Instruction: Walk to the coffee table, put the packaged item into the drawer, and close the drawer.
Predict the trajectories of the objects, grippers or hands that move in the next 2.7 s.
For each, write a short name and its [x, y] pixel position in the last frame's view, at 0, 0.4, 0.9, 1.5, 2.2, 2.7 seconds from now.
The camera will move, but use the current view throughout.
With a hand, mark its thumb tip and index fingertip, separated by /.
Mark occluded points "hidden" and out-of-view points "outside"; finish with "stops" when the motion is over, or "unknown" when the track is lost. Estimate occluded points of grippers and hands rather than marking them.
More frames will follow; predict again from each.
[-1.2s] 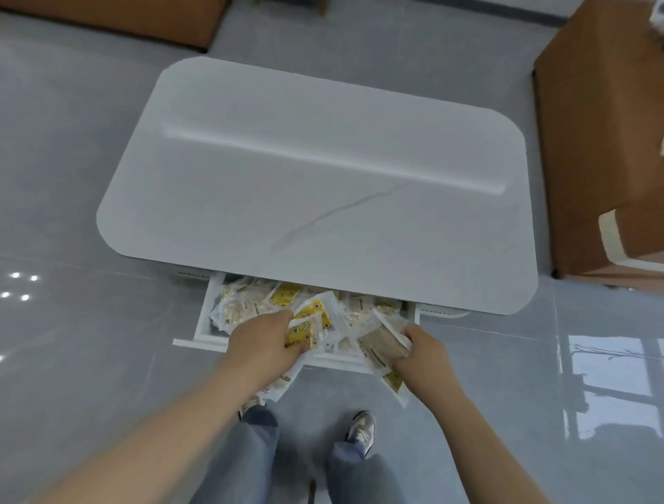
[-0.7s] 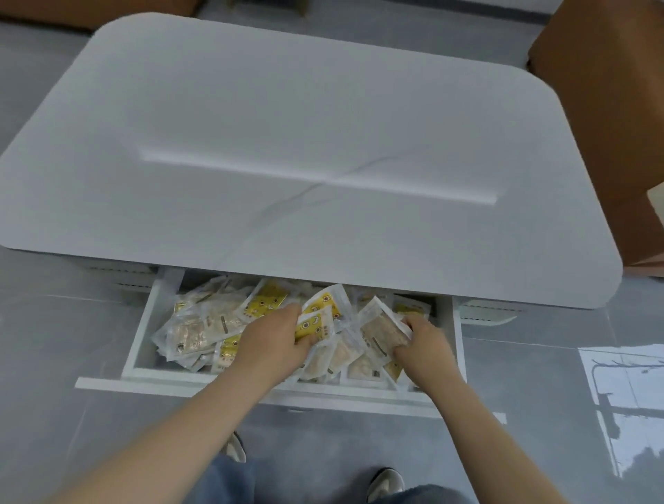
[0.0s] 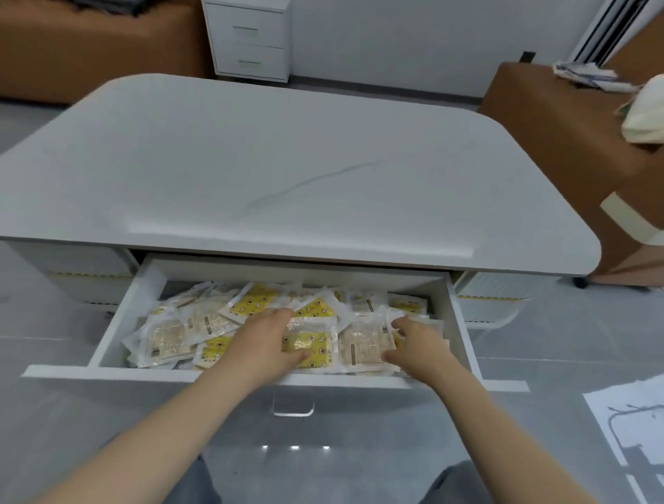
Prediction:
bunch of yellow and clear snack packets: [309, 344] [297, 350] [297, 350] [297, 350] hidden hidden
bunch of beige and clear snack packets: [371, 343] [362, 356] [362, 356] [362, 356] hidden hidden
white coffee table drawer: [288, 358] [288, 358] [292, 346] [296, 318] [301, 295] [303, 288]
left hand: [313, 350]/[294, 308] [292, 394]/[282, 329] [282, 371]/[276, 263] [283, 329]/[274, 245] [291, 272]/[273, 243] [277, 287]/[267, 256]
right hand: [385, 355]/[392, 321] [362, 405]/[374, 337] [372, 377]/[390, 275] [369, 333]/[385, 253] [377, 290]/[388, 266] [381, 272]/[392, 263]

